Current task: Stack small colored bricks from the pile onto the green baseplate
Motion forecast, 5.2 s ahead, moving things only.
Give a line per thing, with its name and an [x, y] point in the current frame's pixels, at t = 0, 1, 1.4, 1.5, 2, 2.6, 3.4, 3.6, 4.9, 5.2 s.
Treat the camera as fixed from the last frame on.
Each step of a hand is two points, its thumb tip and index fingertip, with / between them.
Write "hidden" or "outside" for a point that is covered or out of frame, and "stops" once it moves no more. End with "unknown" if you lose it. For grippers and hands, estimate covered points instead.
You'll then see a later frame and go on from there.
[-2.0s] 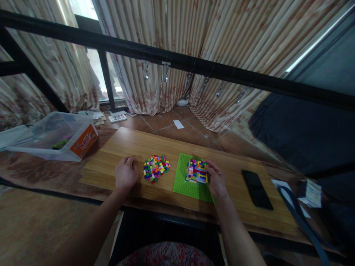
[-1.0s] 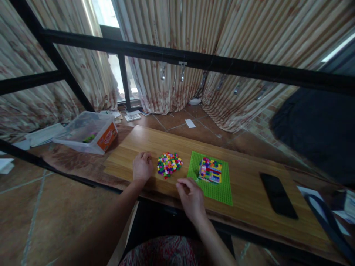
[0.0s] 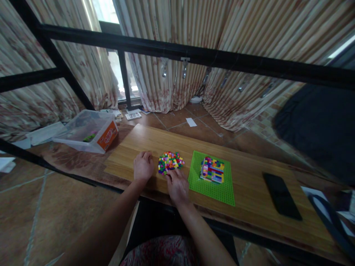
black smartphone: [281, 195] [281, 195] [281, 195] [281, 195] [281, 195] [281, 195] [281, 195] [281, 195] [269, 186] [252, 189]
small dark brick: hidden [192, 174] [215, 165] [213, 164] [212, 164] [213, 162] hidden hidden hidden hidden
right hand: [168, 175]/[166, 176] [195, 177]/[190, 175] [218, 167]/[213, 166] [216, 165]/[211, 165] [214, 164]/[209, 163] [217, 162]/[218, 160] [213, 160]/[214, 160] [229, 166]/[228, 162] [260, 190]/[281, 193] [246, 193]/[265, 195]

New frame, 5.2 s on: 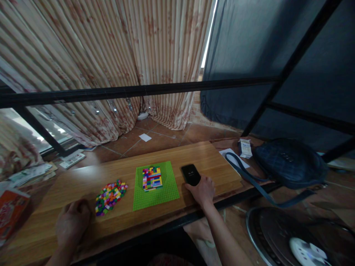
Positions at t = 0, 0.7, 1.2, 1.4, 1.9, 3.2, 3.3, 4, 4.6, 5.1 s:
black smartphone: [191, 176] [193, 179] [194, 182] [195, 182] [194, 183] [213, 165] stops

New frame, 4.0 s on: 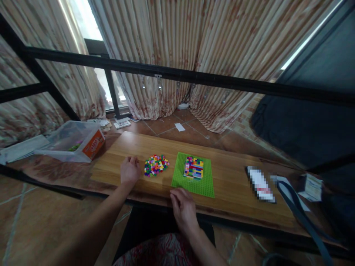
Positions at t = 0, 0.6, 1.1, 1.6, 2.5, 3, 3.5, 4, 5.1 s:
small red brick: hidden hidden [160, 173] [161, 174] [197, 163] [195, 163] [196, 164] [197, 162] hidden
right hand: [174, 195]/[169, 194] [163, 173]/[159, 173] [163, 173]/[160, 175] [164, 177]/[160, 177] [198, 165]/[194, 164] [196, 164]/[194, 161] [197, 163]/[196, 160] [197, 162]/[198, 159] [182, 174]/[202, 166]

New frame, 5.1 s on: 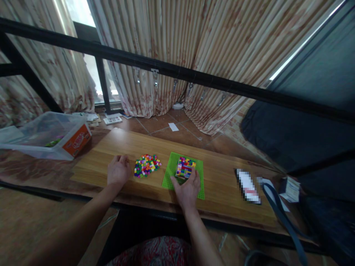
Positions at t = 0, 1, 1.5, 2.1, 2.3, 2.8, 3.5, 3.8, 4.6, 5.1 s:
small green brick: hidden hidden hidden hidden [155, 172] [161, 175] [188, 167] [191, 169] stops
right hand: [174, 176]/[194, 167] [189, 188]/[195, 176] [168, 182]/[165, 177] [157, 173]/[154, 172] [157, 174]/[154, 174] [163, 177]/[159, 177] [191, 170]/[188, 168] [193, 169]/[191, 166] [192, 168]/[193, 166] [192, 168]/[194, 165]

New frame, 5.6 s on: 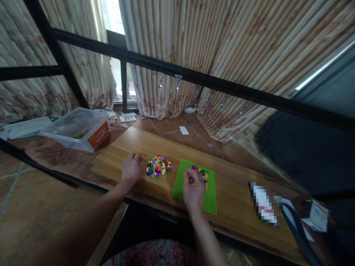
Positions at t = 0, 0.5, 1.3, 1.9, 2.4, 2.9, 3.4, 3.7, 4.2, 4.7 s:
small orange brick: hidden hidden [171, 169] [169, 170] [169, 170] [167, 169] [175, 174] [175, 174] [169, 169] [197, 179]
right hand: [187, 173]/[185, 171] [171, 171]/[166, 170] [173, 171]/[171, 170] [170, 171]/[167, 170] [171, 170]/[168, 171] [170, 170]/[167, 169] [176, 175]/[173, 174] [176, 176]/[173, 173] [170, 171]/[166, 168] [199, 182]/[197, 178]

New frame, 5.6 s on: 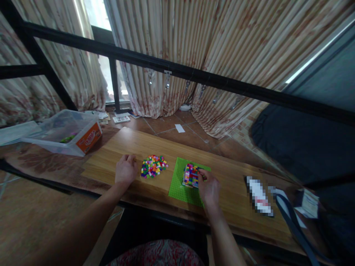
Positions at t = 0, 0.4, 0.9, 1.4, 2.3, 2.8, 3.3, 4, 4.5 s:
right hand: [200, 174]/[197, 171] [203, 173]/[201, 171] [200, 170]/[200, 171] [200, 169]/[200, 170] [194, 233]/[190, 216] unknown

